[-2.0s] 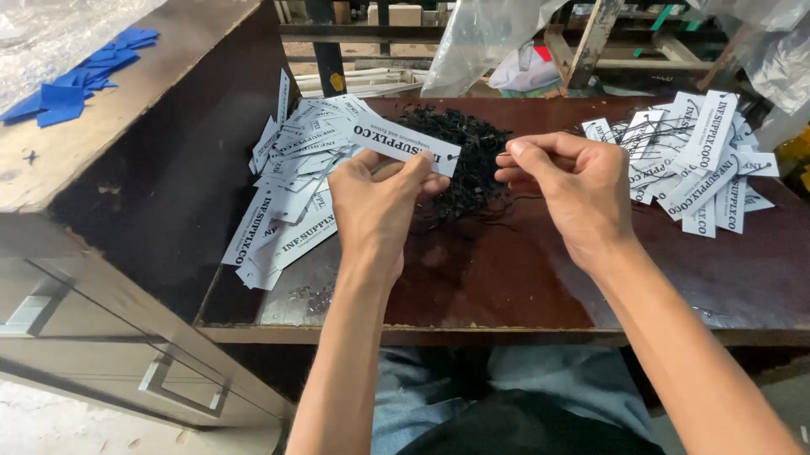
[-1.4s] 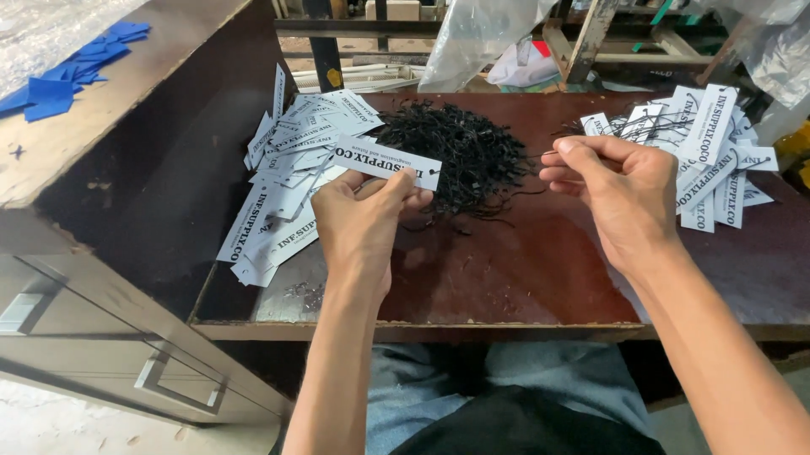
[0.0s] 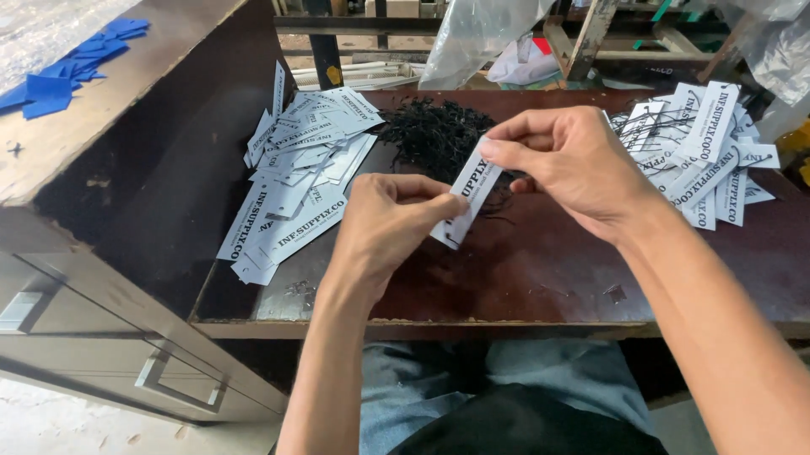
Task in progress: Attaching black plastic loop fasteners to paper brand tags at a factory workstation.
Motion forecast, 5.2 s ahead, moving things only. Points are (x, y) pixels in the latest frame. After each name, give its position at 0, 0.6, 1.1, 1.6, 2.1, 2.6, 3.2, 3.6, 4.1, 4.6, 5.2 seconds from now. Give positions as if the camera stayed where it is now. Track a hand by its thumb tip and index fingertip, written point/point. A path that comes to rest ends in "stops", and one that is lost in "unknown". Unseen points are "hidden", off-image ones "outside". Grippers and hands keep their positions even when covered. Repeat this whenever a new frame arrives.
white paper brand tag: (470, 192) (666, 91) (691, 131) stops
white paper brand tag: (304, 225) (304, 225) (304, 225) (304, 225) (304, 225) (304, 225) (304, 225) (304, 225) (304, 225) (304, 225) (324, 211)
black plastic loop fastener: hidden hidden hidden hidden hidden (457, 181) (455, 185) (452, 193) (450, 221) (450, 194) (452, 191)
left hand: (464, 206)/(467, 207) (424, 162)/(416, 145) (404, 172)/(409, 170) (383, 186)/(396, 191) (389, 204)/(398, 197) (442, 176)/(449, 168) (455, 153)/(456, 148) (396, 125)/(398, 126) (343, 135)/(346, 140) (445, 201)/(455, 194) (333, 217)/(322, 189)
right hand: (479, 150)/(481, 154) (682, 128)/(689, 133) (722, 146)/(727, 154) (625, 139)/(630, 143) (459, 197)/(465, 188) (466, 172)/(468, 178) (457, 181)/(461, 183) (454, 185)/(459, 189) (455, 203)/(460, 220) (449, 184)/(450, 187) (457, 183)/(454, 184)

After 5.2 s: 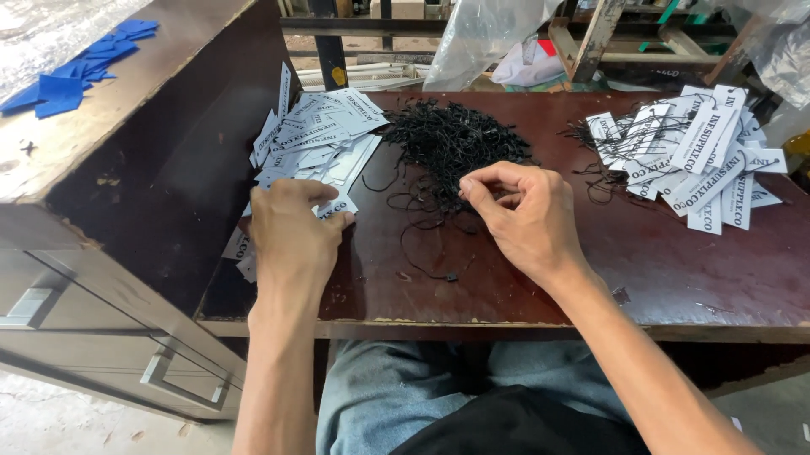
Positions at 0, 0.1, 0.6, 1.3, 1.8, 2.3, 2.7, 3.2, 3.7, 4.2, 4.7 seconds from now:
white paper brand tag: (332, 211) (334, 209) (364, 205) (438, 162) (412, 169) (417, 176) (419, 175) (426, 172) (419, 163) (418, 160) (402, 156)
black plastic loop fastener: (458, 192) (459, 191) (458, 196) (446, 188) (452, 192) (453, 190) (454, 192) (460, 194) (448, 188) (460, 170) (466, 165)
left hand: (339, 217)/(328, 189) (343, 217)/(330, 186) (380, 171)/(370, 148) (439, 173)/(415, 158) (427, 178)/(412, 164) (435, 178)/(420, 170) (441, 184)/(425, 173) (446, 184)/(434, 171) (441, 180)/(436, 166) (429, 169)/(377, 160) (417, 169)/(345, 150)
right hand: (463, 184)/(460, 185) (464, 184)/(459, 185) (464, 189)/(461, 182) (451, 167)/(450, 161) (457, 191)/(454, 175) (457, 185)/(470, 157) (455, 194)/(459, 160) (467, 198)/(465, 160) (456, 191)/(453, 177) (466, 163)/(464, 159) (493, 153)/(496, 140)

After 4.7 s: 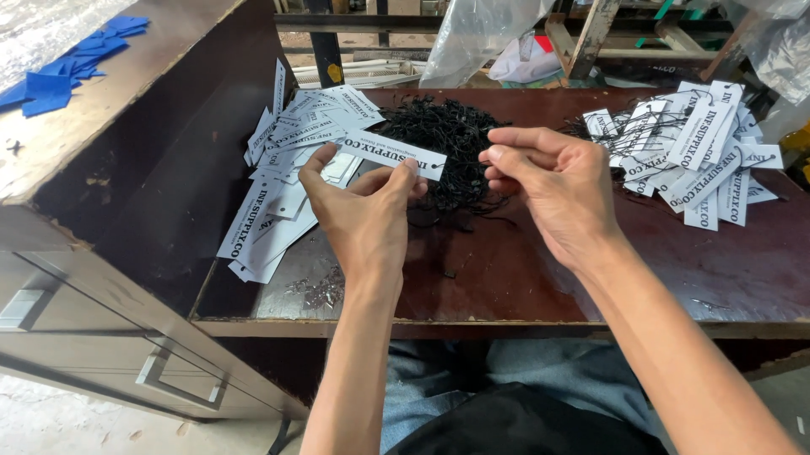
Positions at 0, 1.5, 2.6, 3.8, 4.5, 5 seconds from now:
white paper brand tag: (395, 154) (362, 148) (457, 189) (732, 122) stops
black plastic loop fastener: (461, 163) (480, 161) hidden hidden hidden hidden
left hand: (412, 167)/(339, 148) (375, 157)/(313, 146) (439, 179)/(434, 166) (397, 179)/(403, 174) (401, 186)/(410, 185) (402, 188)/(405, 179)
right hand: (488, 151)/(491, 137) (556, 158)/(561, 146) (499, 189)/(497, 199) (746, 145)/(754, 151) (550, 144)/(547, 143) (456, 190)/(460, 181)

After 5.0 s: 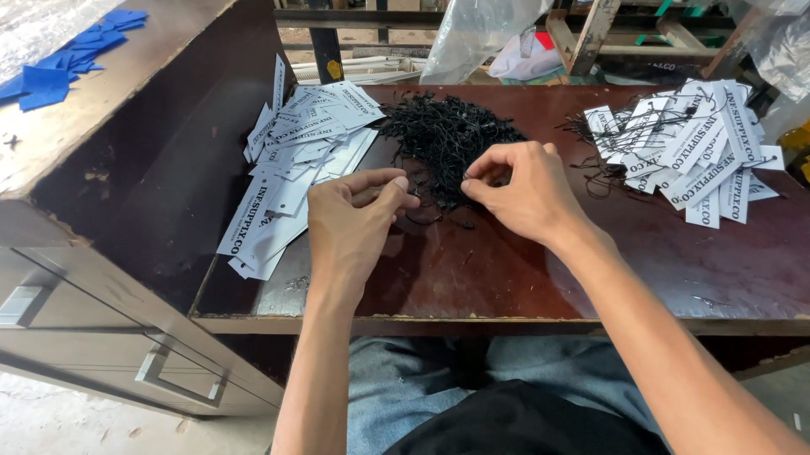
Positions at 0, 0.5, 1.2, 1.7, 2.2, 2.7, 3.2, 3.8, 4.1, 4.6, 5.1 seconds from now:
black plastic loop fastener: (461, 185) (458, 170) (465, 186) (453, 202) (466, 170) (465, 154) (469, 146) (442, 151) (455, 157) (488, 153) (582, 93)
left hand: (404, 182)/(407, 174) (411, 176)/(418, 167) (465, 165)/(474, 189) (436, 158)/(442, 160) (466, 180)/(470, 178) (449, 188)/(456, 179) (430, 167)/(438, 167) (431, 138)/(431, 148) (457, 164)/(459, 157) (453, 190)/(457, 180) (347, 166)/(348, 167)
right hand: (459, 185)/(462, 177) (467, 169)/(455, 162) (444, 194)/(436, 193) (451, 217)/(456, 215) (463, 158)/(441, 175) (474, 123)/(476, 128) (505, 138)/(494, 140) (434, 159)/(420, 176) (461, 162)/(448, 164) (525, 122)/(512, 127) (568, 99)/(564, 93)

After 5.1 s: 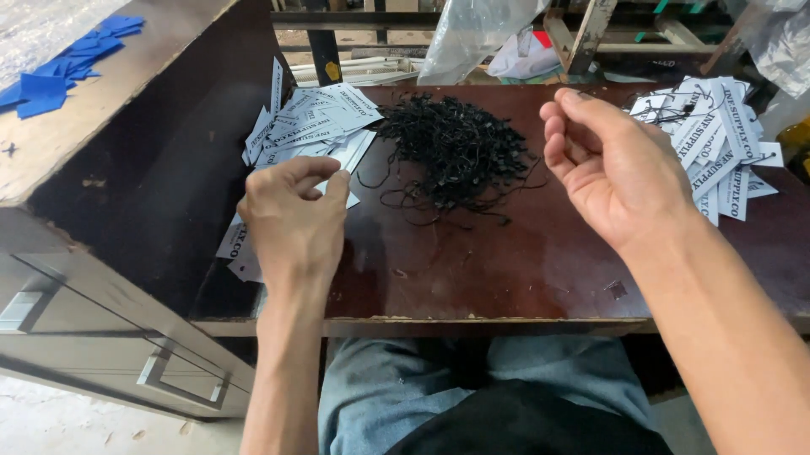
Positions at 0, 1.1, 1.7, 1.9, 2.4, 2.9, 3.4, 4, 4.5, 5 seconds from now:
white paper brand tag: hidden hidden hidden hidden (311, 169) (391, 144) (414, 155) (415, 154) (419, 161) (415, 167)
black plastic loop fastener: (576, 95) (522, 105) (499, 141) (481, 172) (473, 182) (449, 184) (447, 184) (447, 179) (451, 183) (454, 184)
left hand: (343, 170)/(344, 171) (355, 167)/(354, 144) (312, 200)/(297, 178) (301, 197)/(312, 217) (292, 178)/(284, 147) (400, 171)/(387, 166) (430, 171)/(406, 166) (432, 177)/(403, 168) (432, 190)/(445, 179) (441, 191)/(452, 186)
right hand: (562, 101)/(558, 95) (509, 121)/(506, 108) (497, 142)/(500, 142) (477, 174)/(479, 167) (478, 186)/(475, 182) (460, 190)/(454, 184) (449, 186)/(443, 182) (444, 183)/(440, 180) (460, 181)/(451, 181) (455, 185)/(455, 152)

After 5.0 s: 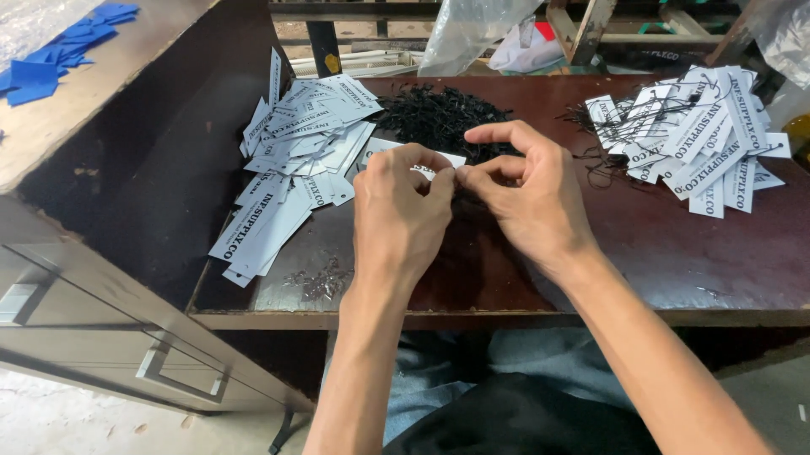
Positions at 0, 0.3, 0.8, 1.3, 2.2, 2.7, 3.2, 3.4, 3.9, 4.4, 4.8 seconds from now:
white paper brand tag: (415, 155) (413, 160) (414, 161) (432, 146) (399, 159) (371, 150) (359, 132) (392, 122) (459, 153) (468, 194) (626, 88)
black plastic loop fastener: (456, 173) (452, 171) (452, 174) (477, 154) (482, 154) (496, 141) (388, 103) (422, 92) hidden hidden hidden
left hand: (442, 180)/(453, 176) (441, 176)/(449, 172) (441, 174)/(454, 174) (387, 129)/(417, 137) (384, 145)/(352, 134) (350, 140)/(335, 144) (345, 141)/(332, 153) (369, 136)/(362, 140) (441, 138)/(426, 130) (470, 171)/(421, 114) (445, 155)/(424, 123)
right hand: (456, 174)/(456, 141) (445, 173)/(443, 160) (444, 178)/(447, 166) (480, 163)/(477, 148) (520, 143)/(516, 141) (573, 133)/(572, 128) (559, 155)/(559, 149) (516, 164)/(515, 150) (520, 133)/(517, 125) (487, 157)/(487, 164) (661, 108)/(667, 112)

